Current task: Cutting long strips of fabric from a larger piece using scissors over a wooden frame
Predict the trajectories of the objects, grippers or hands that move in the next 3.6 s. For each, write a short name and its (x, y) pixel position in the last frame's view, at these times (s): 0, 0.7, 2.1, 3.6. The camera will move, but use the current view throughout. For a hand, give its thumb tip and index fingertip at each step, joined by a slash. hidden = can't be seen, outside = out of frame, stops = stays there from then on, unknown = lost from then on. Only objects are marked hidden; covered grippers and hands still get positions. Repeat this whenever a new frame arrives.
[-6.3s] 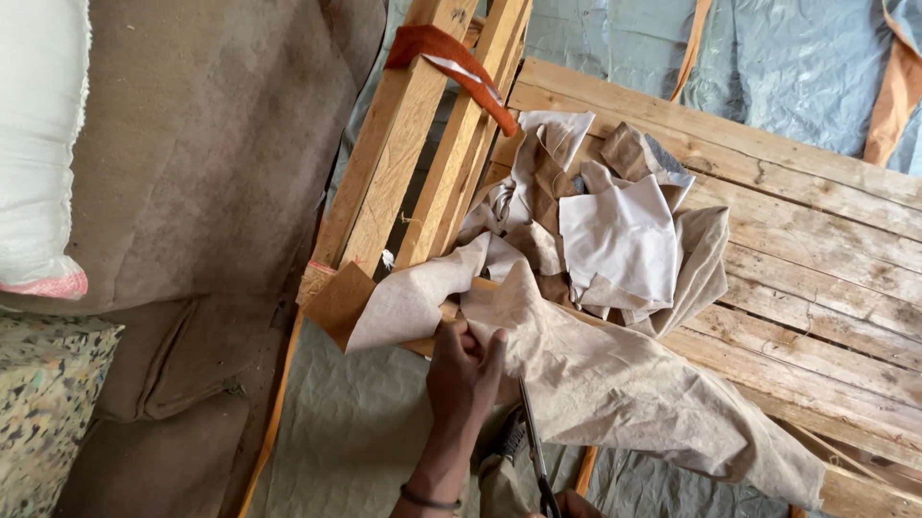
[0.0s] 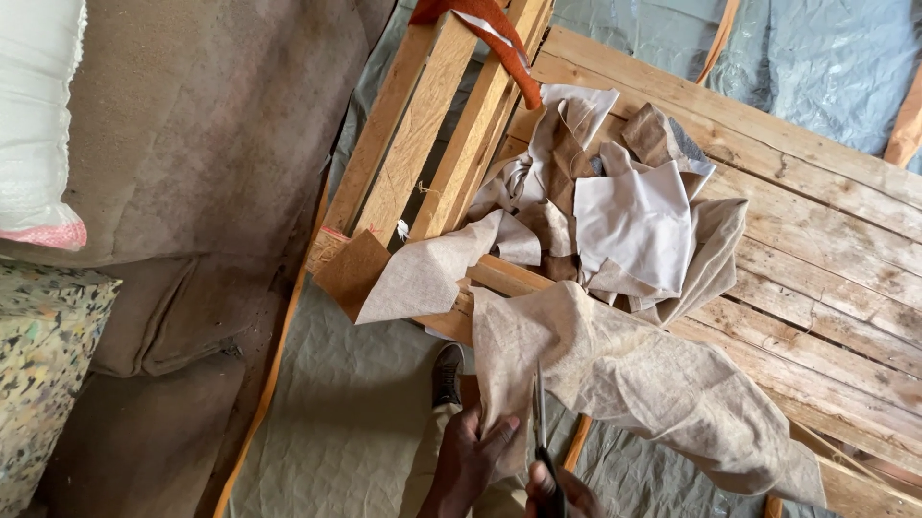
black-handled scissors: hidden (547, 426) (537, 332) (765, 373)
beige fabric strip: (501, 377) (499, 379) (485, 332) (444, 280)
left hand: (516, 418)/(519, 413) (508, 441)/(508, 440) (475, 402)/(454, 419) (565, 388)/(536, 401)

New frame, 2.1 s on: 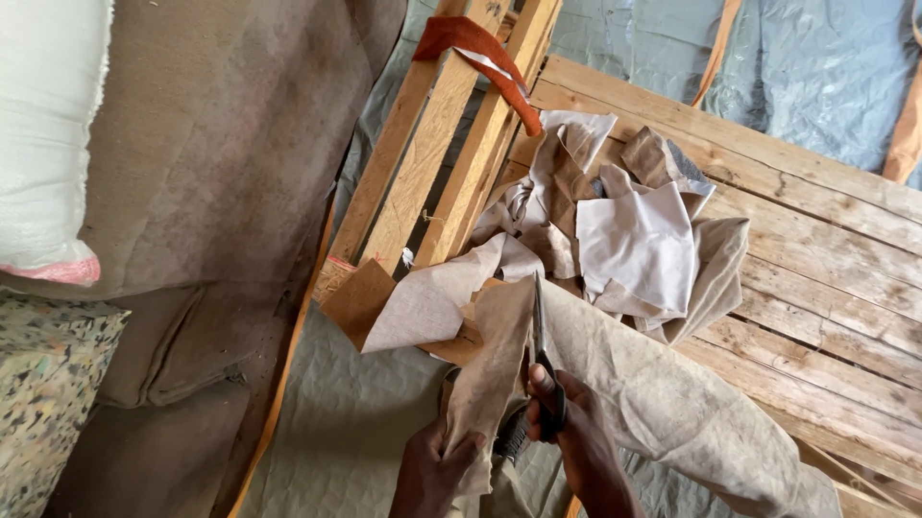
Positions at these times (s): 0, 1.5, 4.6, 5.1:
black-handled scissors: (543, 363) (775, 399) hidden hidden
large beige fabric piece: (670, 403) (668, 420) outside outside
beige fabric strip: (490, 360) (449, 307) stops
left hand: (482, 435)/(461, 453) (572, 418)/(543, 431) outside outside
right hand: (536, 370)/(528, 394) (764, 437)/(780, 421) unknown

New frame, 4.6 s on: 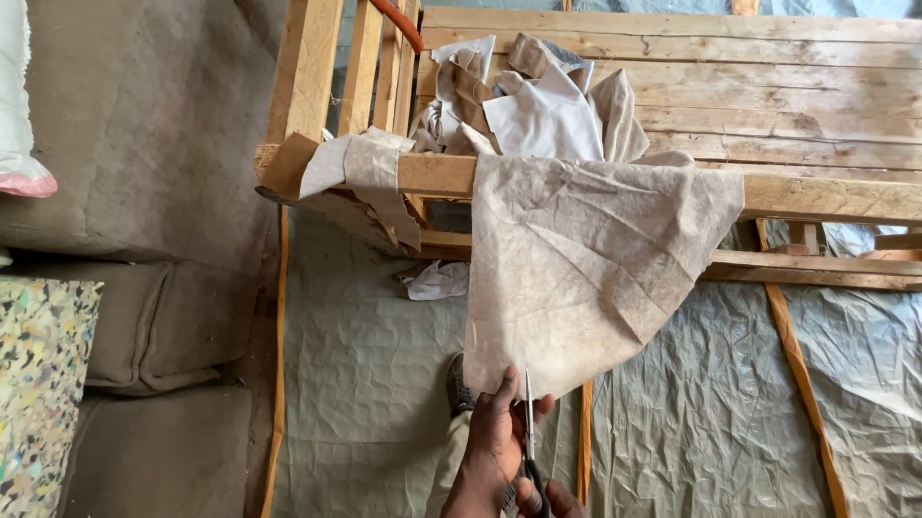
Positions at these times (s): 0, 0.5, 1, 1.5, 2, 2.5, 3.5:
black-handled scissors: hidden hidden hidden (525, 396) (522, 366) (530, 317) (546, 234)
large beige fabric piece: (583, 259) (580, 254) (579, 249) (575, 247) (576, 243) (587, 227) (627, 236)
beige fabric strip: hidden hidden hidden hidden hidden (484, 321) (510, 312)
left hand: (511, 363)/(529, 376) (503, 363)/(532, 380) (495, 366)/(534, 389) (491, 380)/(498, 410) (487, 380)/(495, 399) (478, 374)/(477, 366) (524, 414)/(492, 388)

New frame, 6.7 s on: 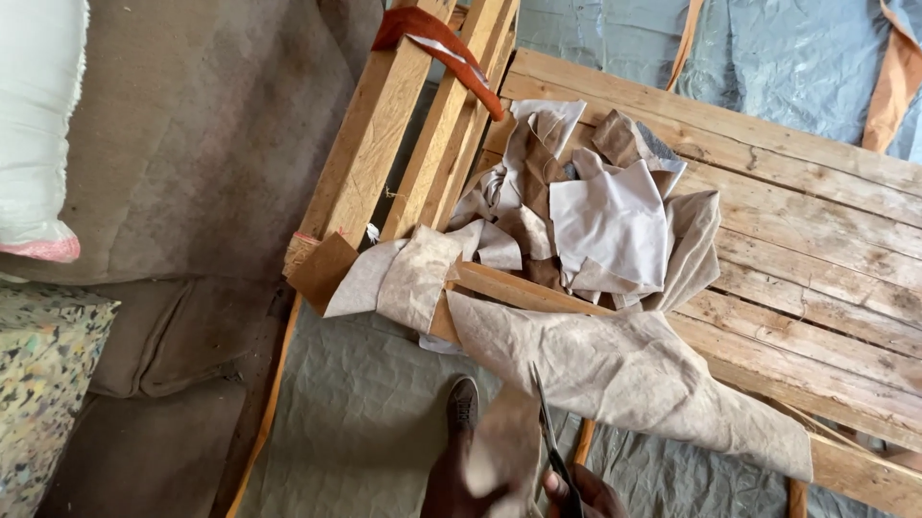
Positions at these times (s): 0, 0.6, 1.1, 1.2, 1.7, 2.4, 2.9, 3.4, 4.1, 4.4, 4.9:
black-handled scissors: (553, 449) (549, 453) (552, 453) (548, 440) (541, 422) (521, 393) (510, 372) (505, 340) (505, 299) (534, 290) (753, 387)
large beige fabric piece: (634, 371) (623, 363) (615, 366) (617, 361) (607, 364) (592, 359) (578, 353) (569, 351) (590, 340) (590, 340) (608, 364)
beige fabric strip: (504, 403) (497, 379) (495, 373) (493, 369) (480, 366) (467, 363) (462, 370) (466, 352) (445, 322) (437, 259) (420, 275)
left hand: (466, 410)/(472, 386) (525, 389)/(518, 378) (517, 394)/(508, 376) (514, 400)/(500, 372) (500, 412)/(490, 386) (479, 407)/(471, 390) (470, 417)/(476, 402) (467, 401)/(467, 387) (430, 357)/(404, 347) (439, 250)/(417, 264) (527, 398)/(499, 377)
right hand: (545, 478)/(557, 504) (541, 474)/(554, 511) (549, 482)/(563, 510) (544, 468)/(559, 501) (536, 442)/(547, 462) (520, 410)/(528, 438) (510, 382)/(512, 408) (510, 351)/(497, 375) (506, 297)/(500, 327) (517, 268)/(519, 295) (694, 404)/(719, 418)

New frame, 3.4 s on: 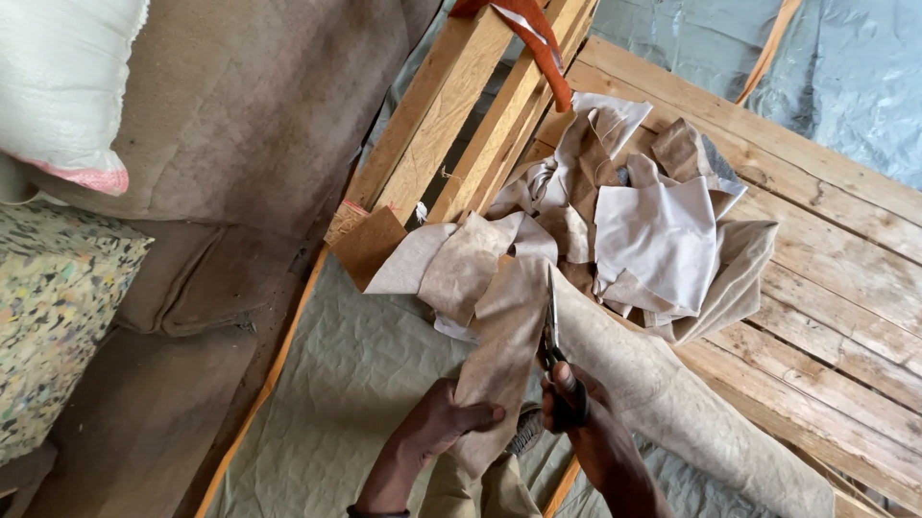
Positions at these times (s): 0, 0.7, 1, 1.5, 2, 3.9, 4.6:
black-handled scissors: (555, 354) (561, 311) (593, 307) (813, 450) (787, 409) outside outside
large beige fabric piece: (670, 400) (702, 396) (702, 396) (674, 404) (762, 479) outside outside
beige fabric strip: (498, 353) (480, 318) (481, 251) (460, 265) stops
left hand: (507, 411)/(504, 394) (473, 359)/(442, 341) (494, 247)/(465, 256) (562, 415)/(530, 385) (612, 429)/(570, 428) outside outside
right hand: (561, 367)/(538, 388) (565, 310)/(550, 340) (582, 282)/(573, 308) (742, 455)/(766, 473) (774, 454)/(780, 437) outside outside

